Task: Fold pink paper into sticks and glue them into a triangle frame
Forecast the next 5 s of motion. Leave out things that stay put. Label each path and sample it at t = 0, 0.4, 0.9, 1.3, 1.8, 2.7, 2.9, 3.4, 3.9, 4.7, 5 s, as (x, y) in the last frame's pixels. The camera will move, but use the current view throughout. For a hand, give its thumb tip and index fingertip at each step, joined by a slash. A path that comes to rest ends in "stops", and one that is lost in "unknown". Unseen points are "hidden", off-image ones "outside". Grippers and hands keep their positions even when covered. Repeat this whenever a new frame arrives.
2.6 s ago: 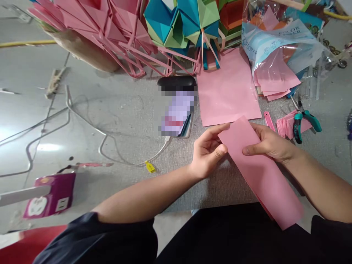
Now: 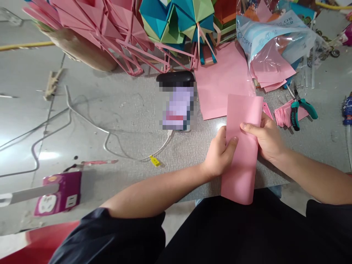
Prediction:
pink paper sheet: (241, 149) (241, 153) (235, 166) (233, 167) (231, 167) (231, 169) (230, 169) (235, 169) (235, 162) (235, 144) (234, 143)
left hand: (238, 136)/(235, 135) (237, 138)/(234, 136) (235, 122)/(235, 123) (232, 121)/(233, 122) (230, 119)/(230, 124) (228, 118)/(230, 119) (229, 117)/(230, 119) (232, 119)/(233, 119) (226, 115)/(226, 114) (233, 124)/(229, 117) (231, 123)/(228, 115)
right hand: (238, 121)/(246, 117) (249, 109)/(252, 111) (247, 107)/(253, 118) (243, 111)/(252, 123) (241, 114)/(249, 124) (237, 124)/(251, 132) (236, 126)/(249, 135) (246, 107)/(258, 124) (237, 120)/(257, 132) (243, 110)/(260, 126) (241, 114)/(260, 128)

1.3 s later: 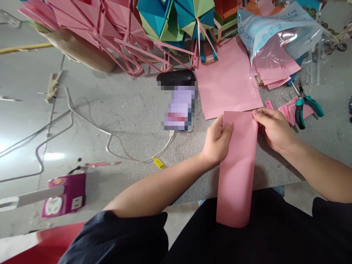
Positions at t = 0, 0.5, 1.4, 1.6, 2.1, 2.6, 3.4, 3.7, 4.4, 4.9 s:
pink paper sheet: (237, 168) (235, 167) (234, 170) (234, 170) (239, 169) (238, 163) (238, 144) (237, 142) (237, 139) (237, 138)
left hand: (235, 120)/(236, 121) (233, 118)/(232, 123) (231, 118)/(233, 118) (232, 117)/(233, 118) (235, 119)/(236, 118) (230, 115)/(229, 113) (236, 124)/(232, 116) (234, 122)/(231, 115) stops
right hand: (246, 110)/(255, 122) (244, 113)/(252, 123) (241, 123)/(254, 131) (239, 126)/(253, 135) (250, 106)/(261, 123) (241, 120)/(261, 131) (247, 109)/(264, 125) (244, 113)/(264, 127) (241, 120)/(252, 130) (241, 119)/(256, 131)

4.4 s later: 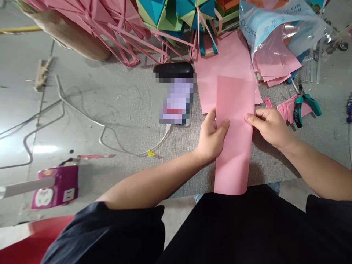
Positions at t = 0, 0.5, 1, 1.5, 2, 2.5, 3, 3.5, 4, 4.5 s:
pink paper sheet: (234, 135) (234, 134) (233, 135) (231, 129) (230, 126) (227, 120) (230, 105) (224, 102) (221, 94) (216, 90)
left hand: (230, 119)/(228, 109) (230, 118)/(228, 110) (230, 117)/(227, 111) (226, 114)/(224, 109) (223, 110)/(218, 106) (220, 108)/(215, 105) (226, 116)/(222, 109) (222, 111)/(218, 103) (218, 107)/(214, 99) (215, 102)/(211, 96)
right hand: (239, 116)/(250, 127) (239, 115)/(254, 128) (238, 116)/(249, 132) (236, 122)/(248, 134) (234, 127)/(245, 135) (235, 125)/(247, 137) (238, 118)/(257, 129) (237, 119)/(252, 131) (236, 119)/(250, 131) (240, 125)/(247, 133)

